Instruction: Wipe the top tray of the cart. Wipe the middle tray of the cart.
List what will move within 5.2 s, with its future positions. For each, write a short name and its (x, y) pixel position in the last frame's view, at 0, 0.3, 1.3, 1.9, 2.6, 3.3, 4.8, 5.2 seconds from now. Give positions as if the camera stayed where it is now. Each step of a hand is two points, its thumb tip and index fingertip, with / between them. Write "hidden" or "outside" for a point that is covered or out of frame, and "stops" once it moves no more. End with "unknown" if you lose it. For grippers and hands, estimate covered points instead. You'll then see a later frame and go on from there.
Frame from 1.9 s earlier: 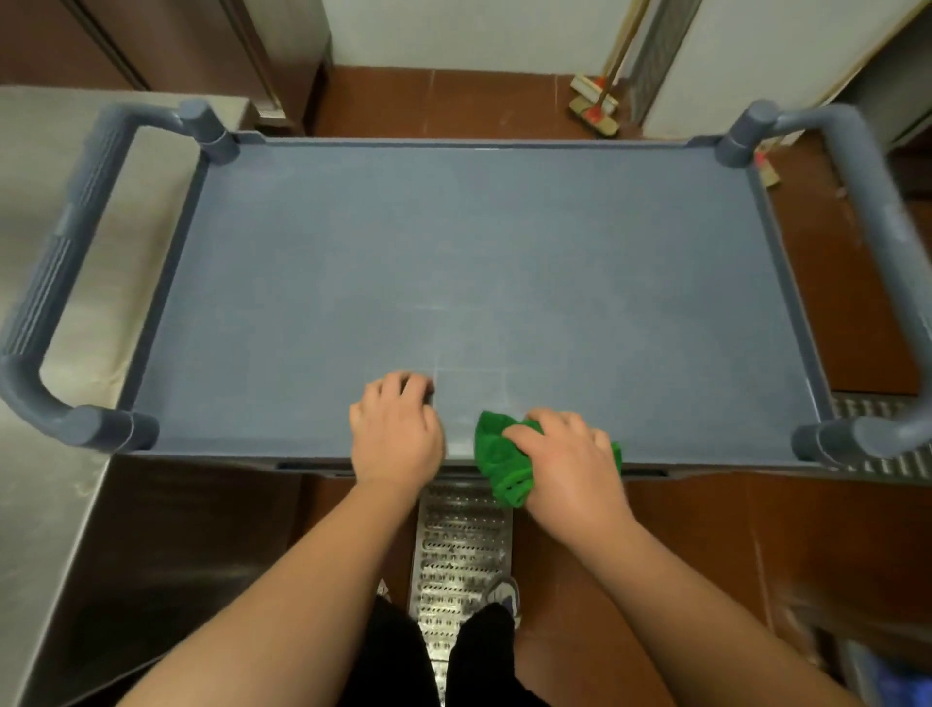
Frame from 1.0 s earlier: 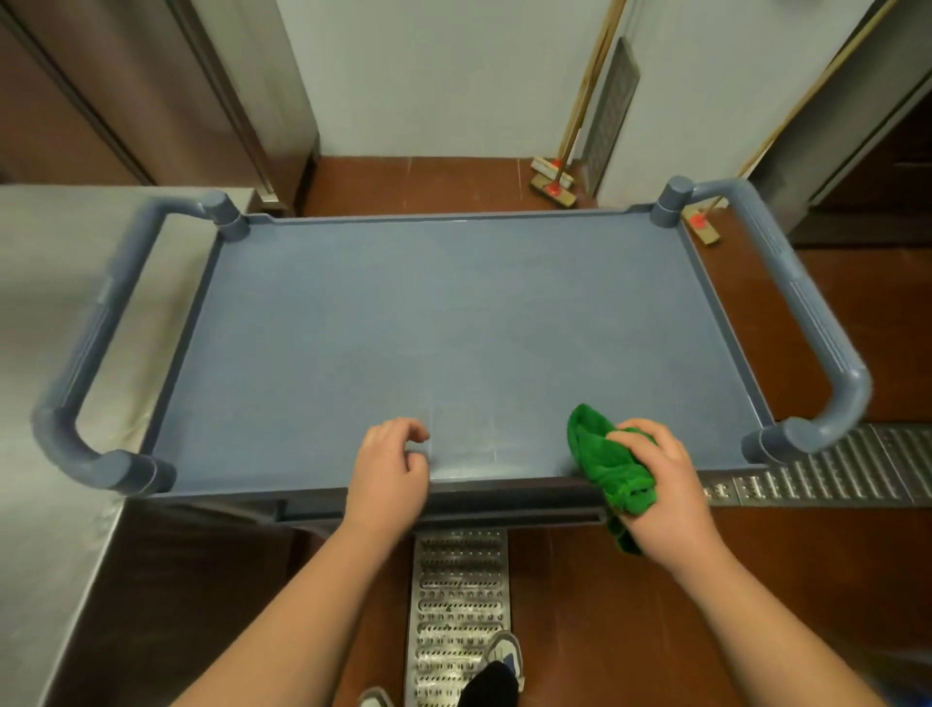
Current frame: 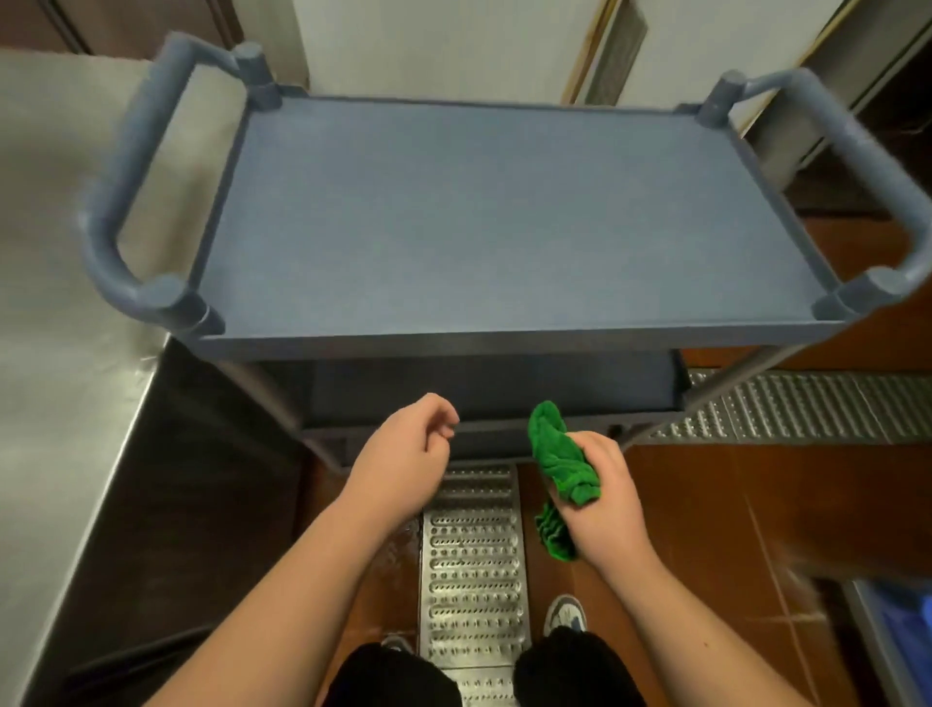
green cleaning cloth: (562, 472) (563, 465) (540, 478) (632, 447) (655, 376) (636, 368) (627, 372) (540, 372)
left hand: (438, 434)/(460, 424) (457, 444)/(476, 433) (480, 469)/(490, 458) (502, 460)/(514, 450) (541, 432)/(554, 419) (521, 431)/(514, 421) (523, 431)/(518, 421) (477, 435)/(474, 424)
right hand: (549, 491)/(553, 446) (552, 475)/(554, 442) (531, 470)/(541, 460) (629, 439)/(639, 431) (658, 370)/(664, 356) (635, 374)/(642, 361) (626, 381)/(636, 365) (540, 381)/(548, 372)

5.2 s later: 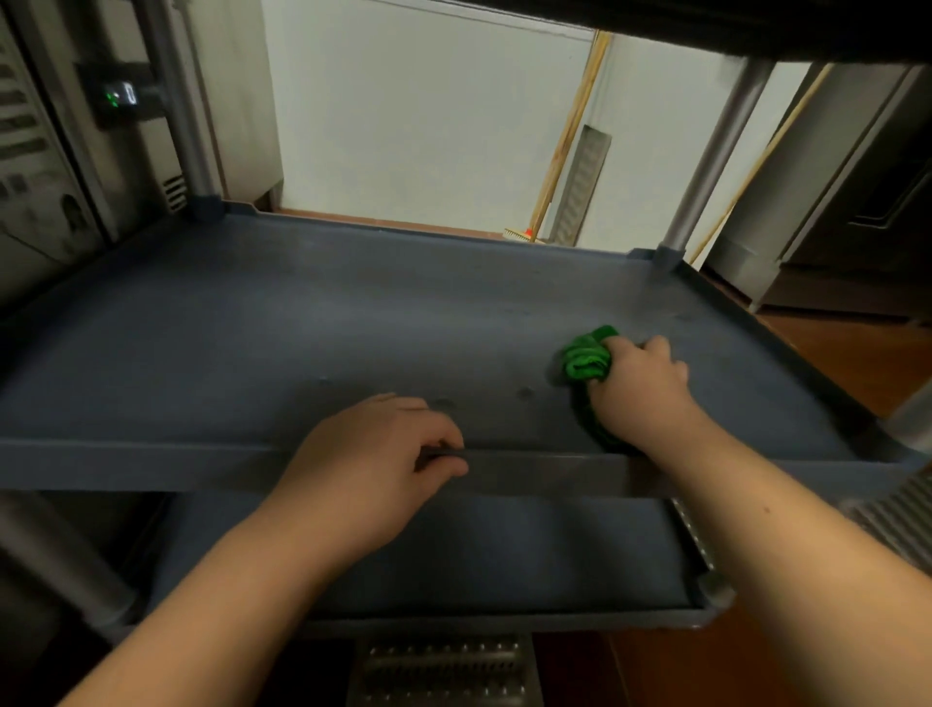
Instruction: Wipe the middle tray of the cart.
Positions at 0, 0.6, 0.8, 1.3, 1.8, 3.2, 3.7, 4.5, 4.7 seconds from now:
green cleaning cloth: (588, 363) (375, 354) (303, 351) (61, 357) (361, 331) (606, 322) (463, 306) (98, 275) (9, 299)
left hand: (469, 460)/(460, 444) (262, 454)/(257, 456) (187, 454)/(195, 452) outside/(18, 438) (278, 395)/(311, 373) (452, 350)/(468, 311) (260, 359)/(277, 325) (44, 334)/outside (34, 333)/(5, 269)
right hand: (591, 377)/(602, 364) (380, 372)/(400, 355) (308, 372)/(328, 349) (68, 391)/(96, 342) (374, 352)/(360, 310) (608, 334)/(617, 312) (463, 320)/(474, 302) (105, 328)/(112, 308) (100, 335)/(96, 309)

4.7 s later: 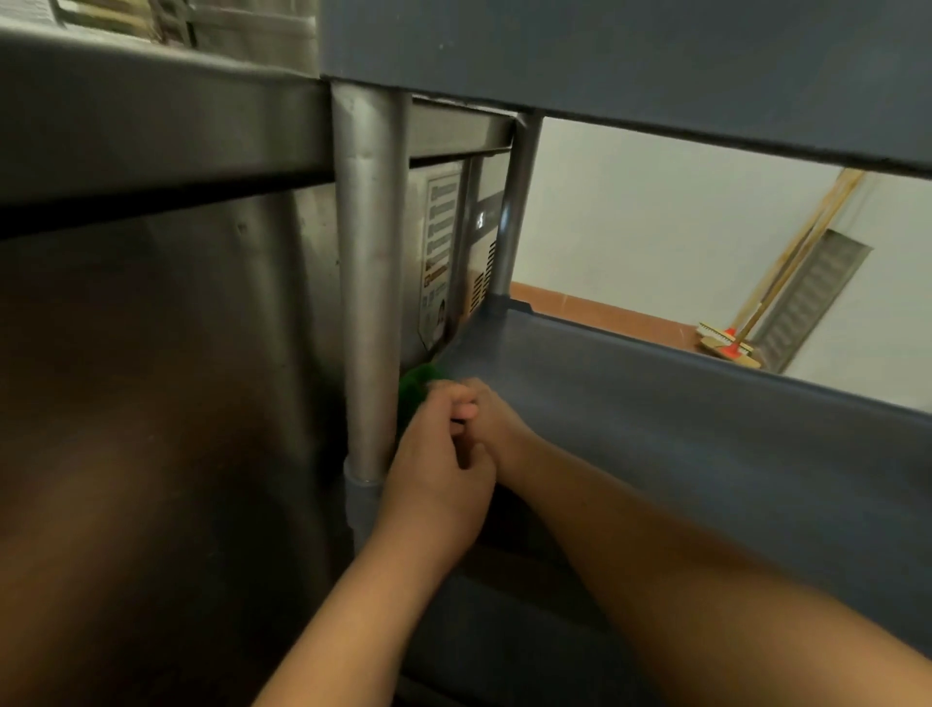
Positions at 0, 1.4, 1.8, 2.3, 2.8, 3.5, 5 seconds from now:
green cleaning cloth: (417, 385) outside (734, 422) (504, 374) (517, 386) (869, 485) outside
left hand: (482, 443)/(487, 396) (832, 499)/(880, 459) (621, 440)/(632, 400) (496, 403)/(497, 359) (543, 428)/(550, 385) (894, 480)/(904, 433) (840, 470)/(850, 429)
right hand: (468, 426)/(460, 399) outside (738, 440)/(739, 417) (508, 394)/(515, 372) (526, 428)/(531, 385) (894, 515)/(880, 464) outside

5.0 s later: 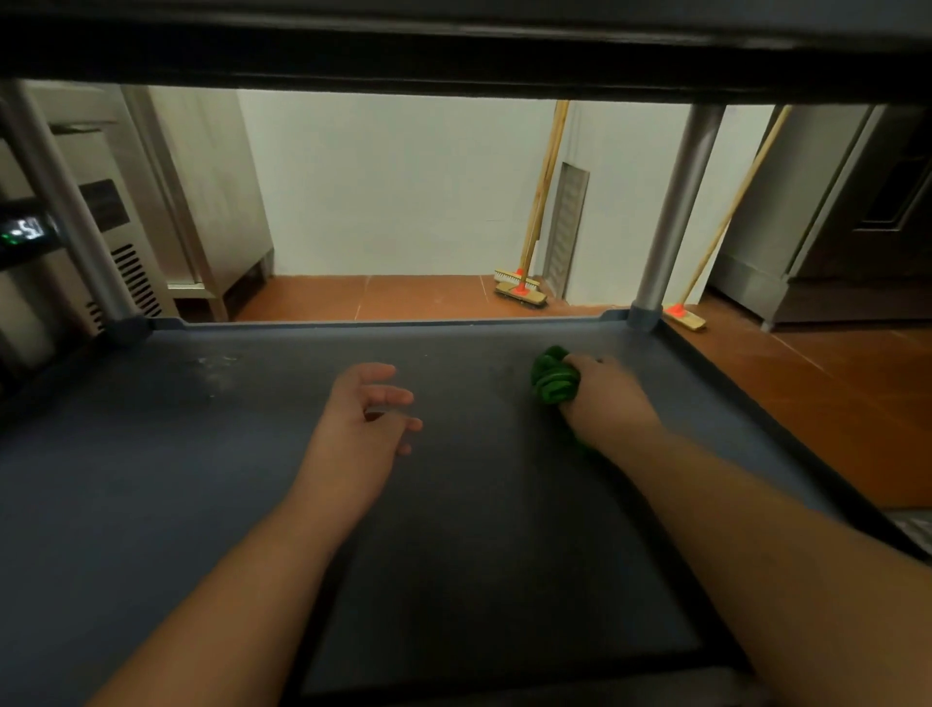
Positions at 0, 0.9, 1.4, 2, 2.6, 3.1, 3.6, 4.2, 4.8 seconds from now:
green cleaning cloth: (555, 378) (545, 376) (496, 370) (476, 350) (573, 319) (549, 338) (464, 356) (134, 378) (174, 413)
left hand: (394, 416)/(394, 371) (455, 365)/(462, 328) (453, 390)/(453, 351) (442, 387)/(445, 345) (426, 394)/(433, 346) (430, 391)/(433, 347) (160, 398)/(163, 362) outside (54, 451)/(51, 399)
right hand: (565, 393)/(561, 370) (552, 389)/(546, 363) (507, 390)/(505, 352) (487, 364)/(485, 346) (579, 326)/(583, 319) (556, 347)/(558, 347) (464, 371)/(478, 359) (127, 409)/(148, 380) (179, 432)/(179, 382)

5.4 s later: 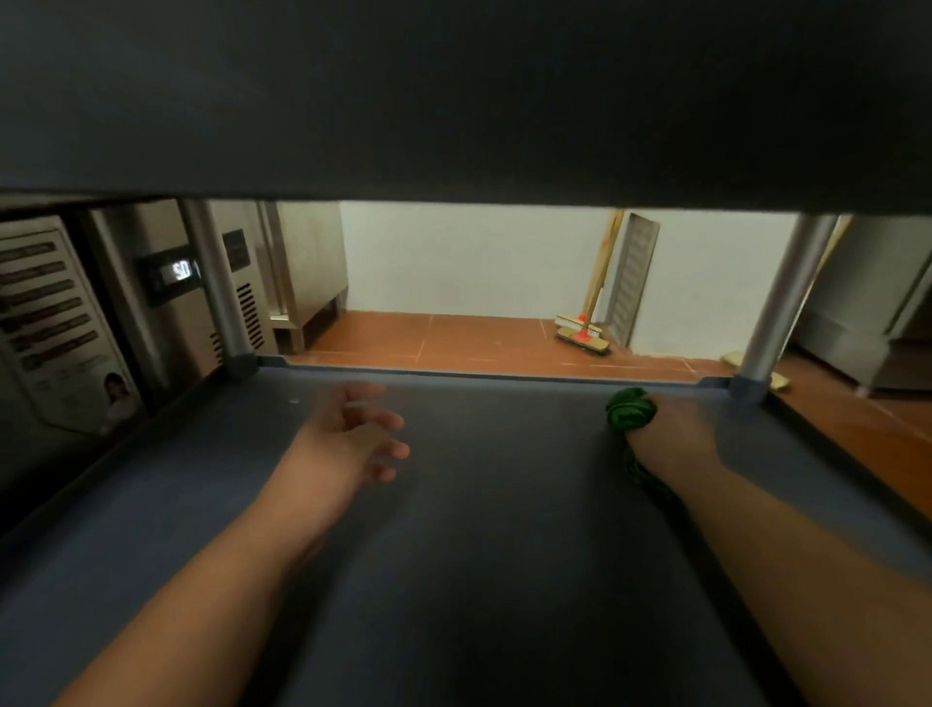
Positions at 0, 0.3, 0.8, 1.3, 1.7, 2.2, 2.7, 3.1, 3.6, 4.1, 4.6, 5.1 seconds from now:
green cleaning cloth: (631, 414) (532, 394) (305, 377) (158, 388) (222, 470) (622, 403) (628, 374) (550, 364) (384, 365) (271, 376) (503, 381) (725, 447)
left hand: (388, 429)/(387, 390) (281, 427)/(285, 389) (100, 436)/(96, 403) (80, 424)/(69, 392) (142, 456)/(141, 414) (368, 425)/(371, 398) (361, 463)/(361, 420) (344, 446)/(344, 406) (290, 428)/(282, 397) (207, 422)/(197, 401) (287, 419)/(294, 393) (358, 418)/(365, 398)
right hand: (643, 418)/(640, 432) (534, 409)/(548, 401) (303, 395)/(321, 378) (150, 433)/(159, 401) (211, 488)/(217, 438) (625, 400)/(624, 415) (627, 378)/(638, 373) (545, 372)/(563, 362) (383, 377)/(394, 365) (272, 392)/(279, 357) (505, 391)/(509, 376) (722, 447)/(727, 456)

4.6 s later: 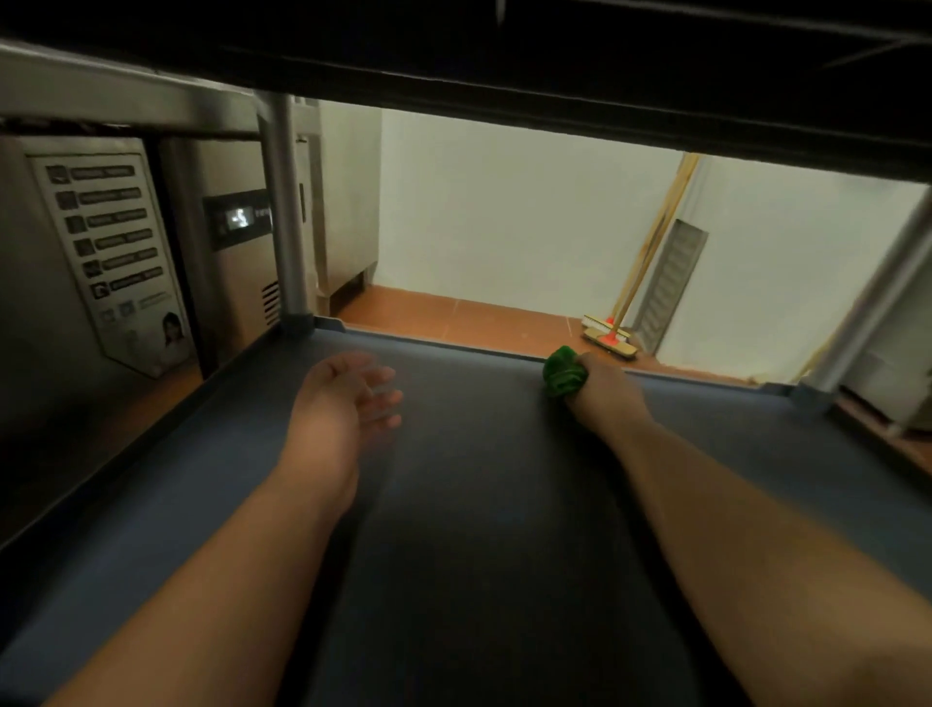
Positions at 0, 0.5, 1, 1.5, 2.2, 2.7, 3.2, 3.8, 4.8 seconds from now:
green cleaning cloth: (565, 373) (806, 471) (501, 484) (928, 545) (632, 672) (471, 548) (358, 461) (401, 403) (432, 488)
left hand: (362, 383)/(371, 356) (438, 391)/(444, 372) (423, 417)/(426, 386) (417, 431)/(416, 404) (380, 459)/(388, 427) (130, 398)/(130, 361) (173, 430)/(178, 400) (158, 429)/(162, 403) (180, 569)/(175, 525)
right hand: (568, 383)/(571, 368) (804, 471)/(806, 481) (517, 516)/(508, 447) outside/(915, 520) outside/(639, 598) unknown

